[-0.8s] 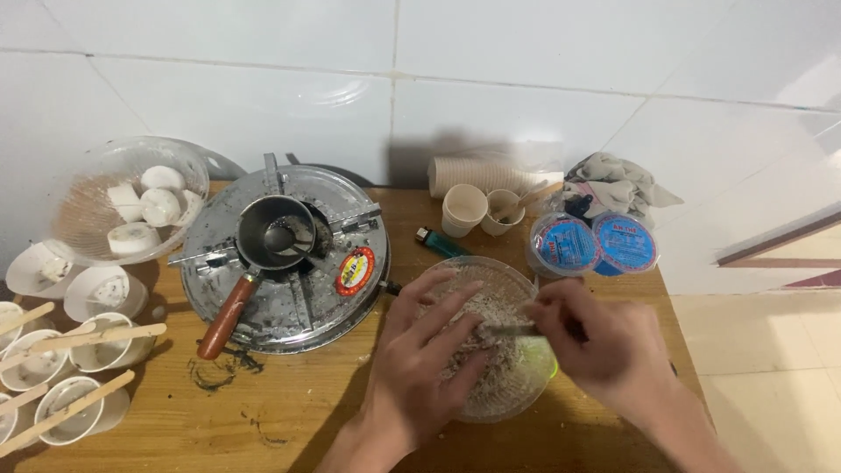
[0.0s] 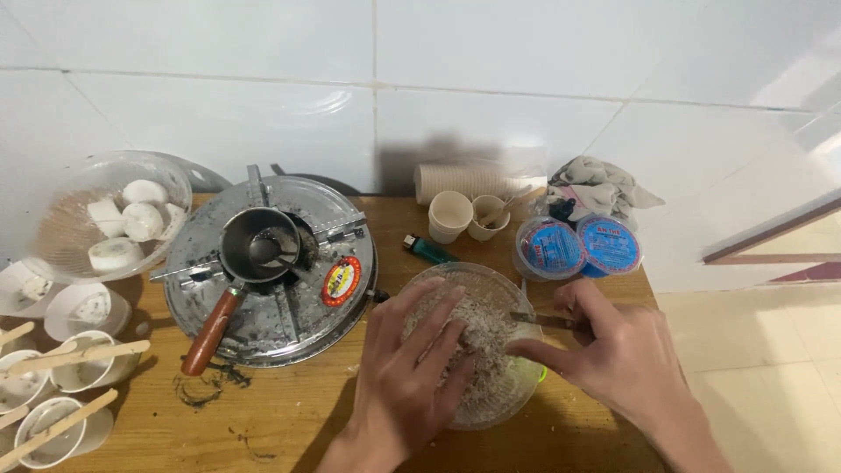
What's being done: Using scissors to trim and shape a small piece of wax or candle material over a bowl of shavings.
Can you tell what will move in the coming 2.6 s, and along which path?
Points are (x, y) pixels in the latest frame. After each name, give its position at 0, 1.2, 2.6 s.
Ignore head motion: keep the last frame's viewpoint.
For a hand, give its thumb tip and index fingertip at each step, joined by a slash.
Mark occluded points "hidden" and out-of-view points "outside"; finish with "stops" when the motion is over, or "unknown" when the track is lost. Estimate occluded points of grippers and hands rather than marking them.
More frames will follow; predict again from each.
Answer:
small metal cutting tool: (549, 321) (539, 312) (574, 318)
clear plastic bowl of wax shavings: (469, 346) (468, 344) (492, 349)
right hand: (515, 347)/(570, 317) (538, 320)/(521, 292) (578, 339)/(575, 301)

